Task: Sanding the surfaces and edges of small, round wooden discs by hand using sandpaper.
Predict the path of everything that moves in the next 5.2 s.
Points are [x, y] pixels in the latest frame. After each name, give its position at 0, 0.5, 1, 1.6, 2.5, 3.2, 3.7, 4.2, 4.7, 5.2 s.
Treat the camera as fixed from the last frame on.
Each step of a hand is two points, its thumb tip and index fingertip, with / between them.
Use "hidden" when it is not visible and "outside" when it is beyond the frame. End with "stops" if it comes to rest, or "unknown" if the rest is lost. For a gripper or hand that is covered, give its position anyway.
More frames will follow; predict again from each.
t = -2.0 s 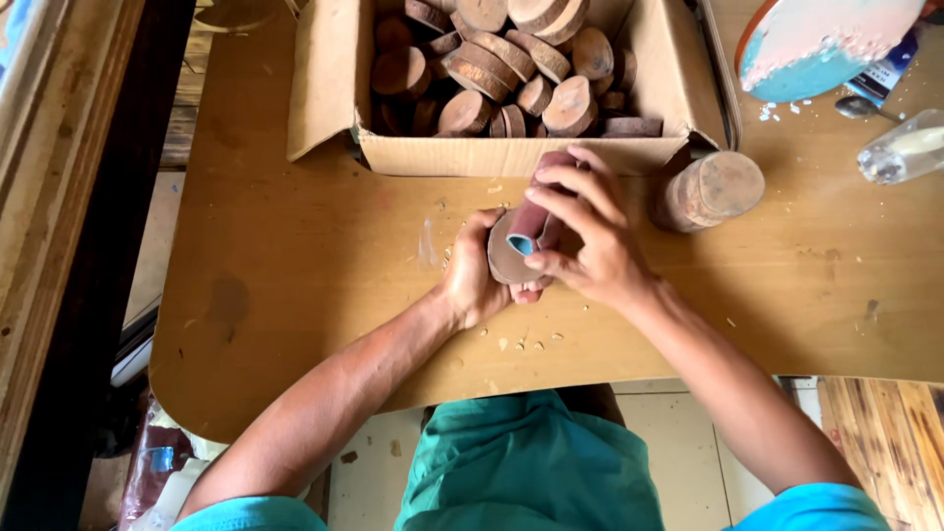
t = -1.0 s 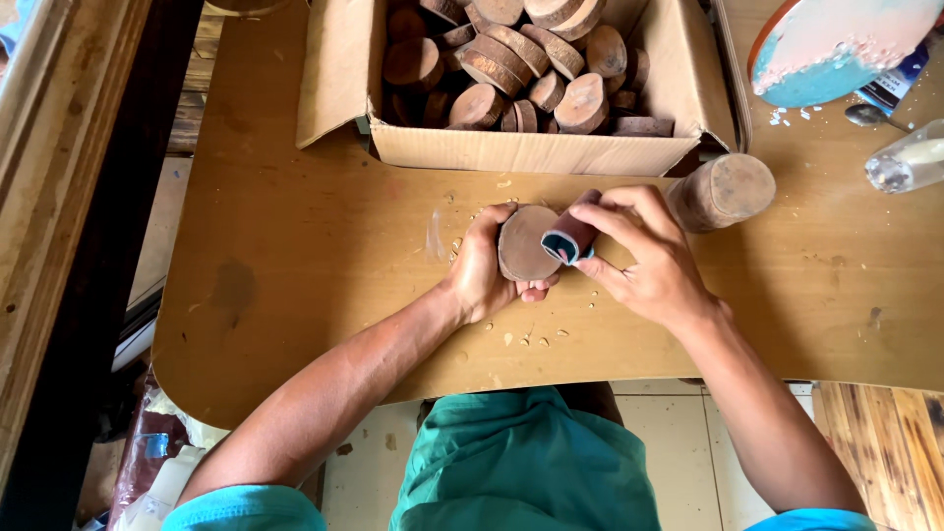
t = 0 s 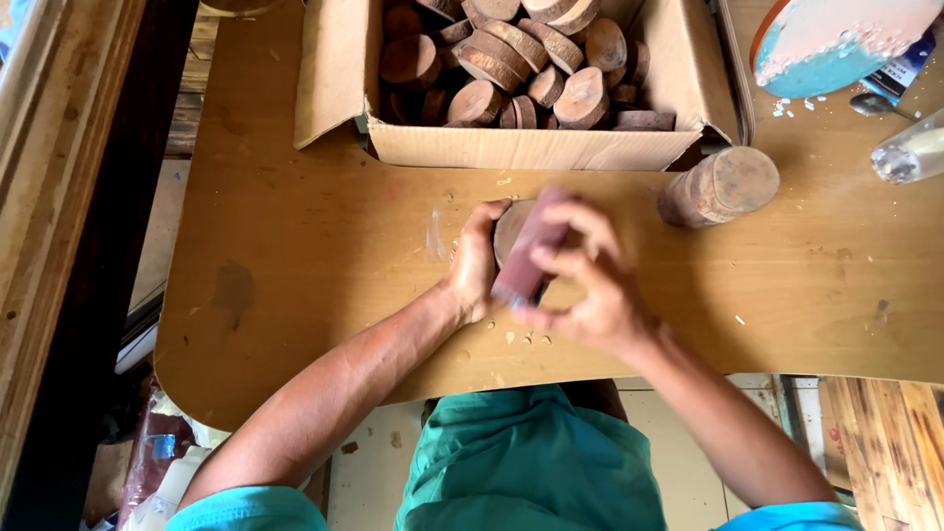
maroon sandpaper roll: [534, 248] [536, 238] [530, 271] [544, 233] [552, 207] [531, 253] [534, 250] [540, 228] [550, 204] [553, 191]
right hand: [512, 316]/[535, 259] [521, 308]/[536, 248] [519, 343]/[528, 286] [523, 301]/[577, 193] [531, 247]/[575, 176] [511, 310]/[549, 219] [514, 316]/[552, 221] [524, 283]/[555, 205] [519, 269]/[563, 180] [527, 248]/[569, 168]

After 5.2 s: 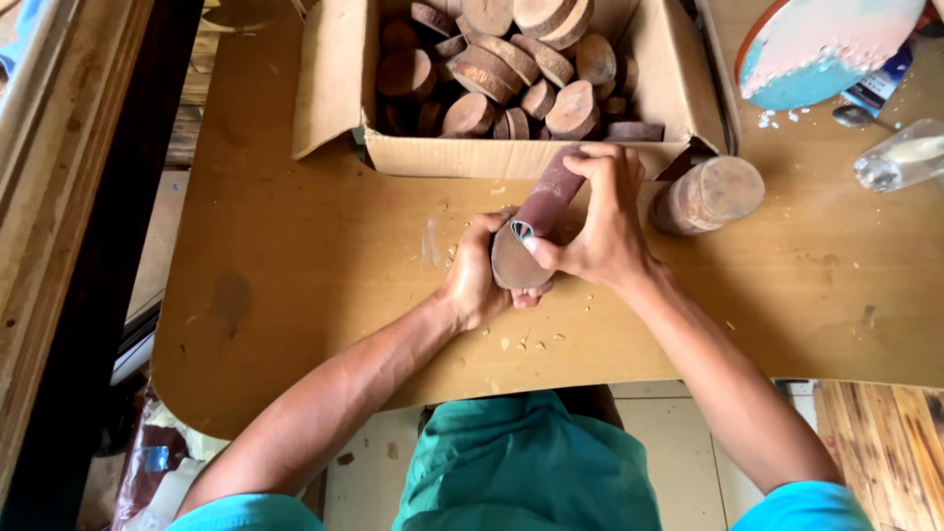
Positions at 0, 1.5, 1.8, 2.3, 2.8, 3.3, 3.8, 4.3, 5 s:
round wooden disc: [521, 255] [515, 252] [515, 256] [521, 248] [522, 247] [528, 249] [531, 232] [548, 245] [548, 254]
maroon sandpaper roll: [549, 195] [525, 255] [534, 242] [551, 224] [552, 220] [591, 182] [605, 206] [586, 221] [570, 255]
left hand: [508, 224]/[535, 225] [511, 217]/[541, 207] [514, 216]/[543, 212] [510, 219]/[541, 218] [511, 217]/[544, 215] [514, 211]/[544, 212] [542, 248]/[540, 197] [558, 290]/[546, 211] [561, 312]/[555, 218]
right hand: [523, 251]/[564, 172] [510, 312]/[538, 218] [515, 316]/[533, 222] [537, 294]/[558, 207] [532, 286]/[561, 199] [565, 248]/[595, 157] [618, 229]/[603, 161] [570, 265]/[592, 187] [549, 297]/[573, 229]

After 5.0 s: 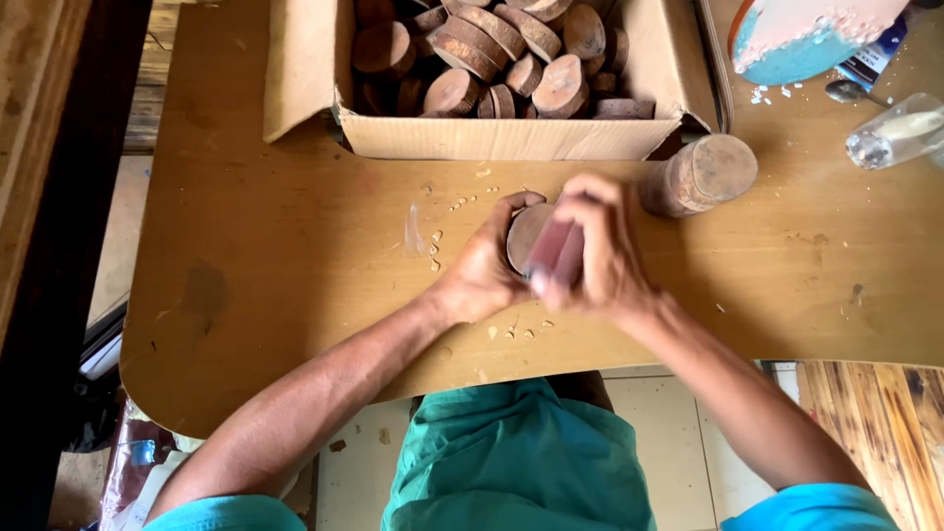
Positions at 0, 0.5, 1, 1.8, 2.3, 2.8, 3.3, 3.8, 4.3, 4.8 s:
round wooden disc: [535, 239] [533, 243] [530, 239] [525, 240] [530, 236] [532, 235] [535, 236] [532, 234] [520, 216] [521, 212]
maroon sandpaper roll: [558, 240] [558, 208] [555, 207] [535, 237] [541, 216] [568, 192] [565, 175] [578, 213] [581, 186] [561, 235]
left hand: [549, 299]/[542, 202] [554, 303]/[544, 206] [542, 284]/[533, 195] [539, 283]/[534, 193] [542, 288]/[536, 197] [540, 281]/[535, 195] [541, 292]/[534, 201] [537, 277]/[531, 191] [537, 267]/[522, 178] [535, 257]/[514, 175]
right hand: [536, 284]/[560, 213] [525, 241]/[556, 185] [522, 235]/[556, 181] [500, 266]/[535, 208] [504, 240]/[541, 193] [528, 220]/[571, 183] [523, 200]/[558, 163] [544, 236]/[580, 190] [555, 226]/[590, 169] [534, 269]/[560, 194]

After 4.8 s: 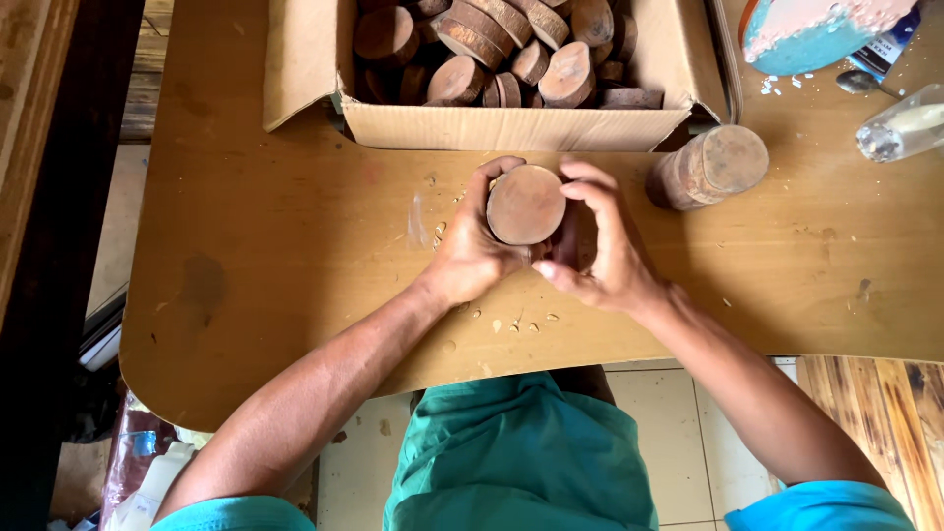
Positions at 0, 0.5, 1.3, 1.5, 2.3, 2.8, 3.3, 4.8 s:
round wooden disc: [525, 205] [518, 200] [534, 210] [531, 210] [529, 209] [529, 216] [531, 219] [529, 224]
maroon sandpaper roll: [566, 229] [562, 230] [597, 159] [578, 193] [583, 162] [584, 171] [572, 205] [567, 232]
left hand: [540, 251]/[519, 167] [534, 244]/[510, 162] [547, 269]/[536, 167] [539, 257]/[528, 164] [537, 260]/[530, 169] [533, 264]/[533, 176] [536, 269]/[540, 180] [531, 274]/[541, 179]
right hand: [539, 263]/[566, 186] [553, 289]/[571, 181] [562, 197]/[631, 112] [544, 226]/[607, 144] [547, 209]/[605, 128] [547, 212]/[609, 132] [541, 251]/[595, 151] [540, 292]/[582, 181]

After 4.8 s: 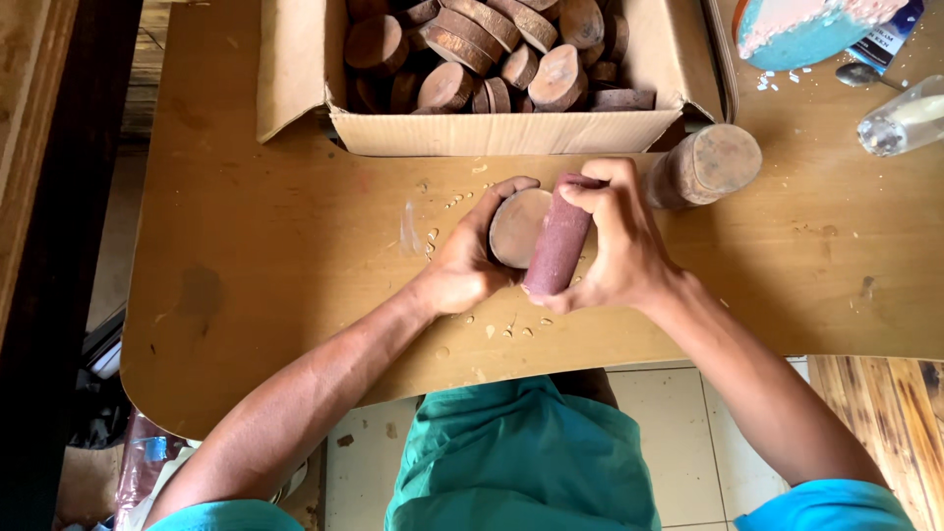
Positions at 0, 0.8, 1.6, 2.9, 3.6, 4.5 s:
maroon sandpaper roll: [561, 236] [551, 213] [577, 163] [562, 157] [515, 206] [533, 216]
right hand: [535, 296]/[575, 185] [520, 254]/[571, 151] [541, 218]/[590, 125] [520, 196]/[576, 120] [483, 239]/[543, 150] [520, 285]/[538, 158]

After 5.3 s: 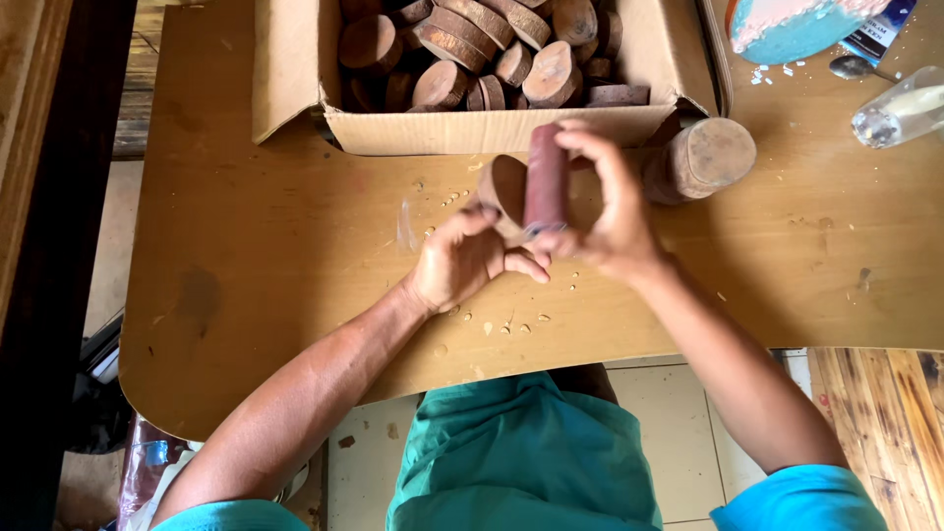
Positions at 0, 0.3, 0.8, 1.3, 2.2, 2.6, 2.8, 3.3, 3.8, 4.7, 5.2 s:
round wooden disc: [506, 196] [485, 217] [483, 226] [485, 228] [494, 233] [493, 230] [489, 230] [489, 231] [484, 222] stops
maroon sandpaper roll: [547, 183] [504, 240] [506, 251] [501, 257] [521, 196] [514, 226] [506, 254] [507, 245] [502, 204] [515, 229] [526, 191]
left hand: [497, 224]/[533, 193] [460, 179]/[517, 191] [464, 178]/[514, 207] [471, 184]/[512, 210] [471, 183]/[524, 222] [471, 185]/[514, 217] [473, 184]/[523, 218] [474, 187]/[521, 222] [465, 168]/[515, 205] [470, 173]/[524, 220] [464, 172]/[520, 219]
right hand: [535, 238]/[564, 130] [483, 310]/[516, 187] [503, 324]/[512, 204] [493, 333]/[502, 222] [492, 242]/[506, 161] [494, 283]/[495, 203] [483, 298]/[491, 223] [483, 275]/[492, 223] [473, 263]/[497, 198] [512, 295]/[534, 187] [515, 265]/[542, 164]

